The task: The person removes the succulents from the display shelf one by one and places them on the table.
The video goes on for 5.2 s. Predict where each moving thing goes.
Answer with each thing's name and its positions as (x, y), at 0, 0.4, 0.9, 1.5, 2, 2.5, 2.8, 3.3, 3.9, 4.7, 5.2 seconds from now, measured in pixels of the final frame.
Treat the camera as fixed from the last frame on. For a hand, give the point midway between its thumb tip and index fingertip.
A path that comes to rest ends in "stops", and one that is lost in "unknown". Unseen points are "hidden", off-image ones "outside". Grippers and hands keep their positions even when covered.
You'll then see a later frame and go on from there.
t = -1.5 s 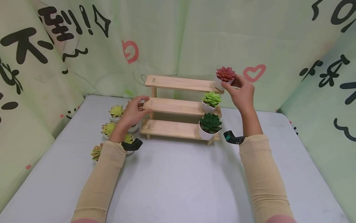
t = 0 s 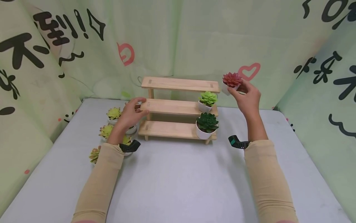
red succulent in white pot: (231, 82) (232, 86) (230, 90) (228, 96) (225, 102) (223, 106) (222, 108) (222, 110) stops
right hand: (235, 83) (235, 86) (234, 91) (232, 97) (229, 103) (227, 107) (227, 109) (226, 112) (225, 112) (228, 111) (230, 110)

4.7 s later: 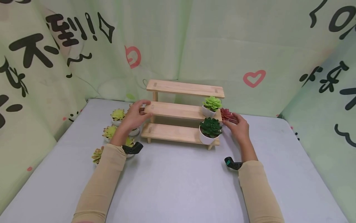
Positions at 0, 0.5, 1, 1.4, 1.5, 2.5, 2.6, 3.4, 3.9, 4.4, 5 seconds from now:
right hand: (232, 116) (234, 115) (236, 114) (235, 113) (235, 112) (230, 109) (229, 109) (223, 107) unknown

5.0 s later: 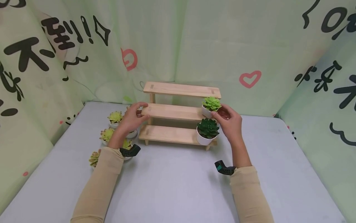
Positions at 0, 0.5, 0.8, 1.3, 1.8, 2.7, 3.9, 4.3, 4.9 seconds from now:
light green succulent in white pot: (211, 107) (215, 107) (220, 107) (224, 108) (226, 110) (230, 115) (227, 124) (226, 126) (224, 131)
right hand: (219, 108) (224, 108) (227, 108) (231, 109) (234, 111) (239, 114) (234, 125) (234, 127) (232, 131)

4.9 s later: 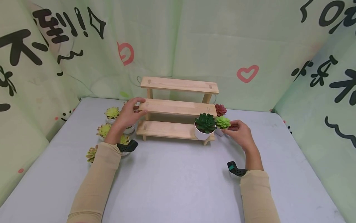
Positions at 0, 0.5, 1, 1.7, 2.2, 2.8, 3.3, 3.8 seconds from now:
right hand: (230, 126) (230, 125) (232, 122) (226, 125) (215, 126) (211, 125) stops

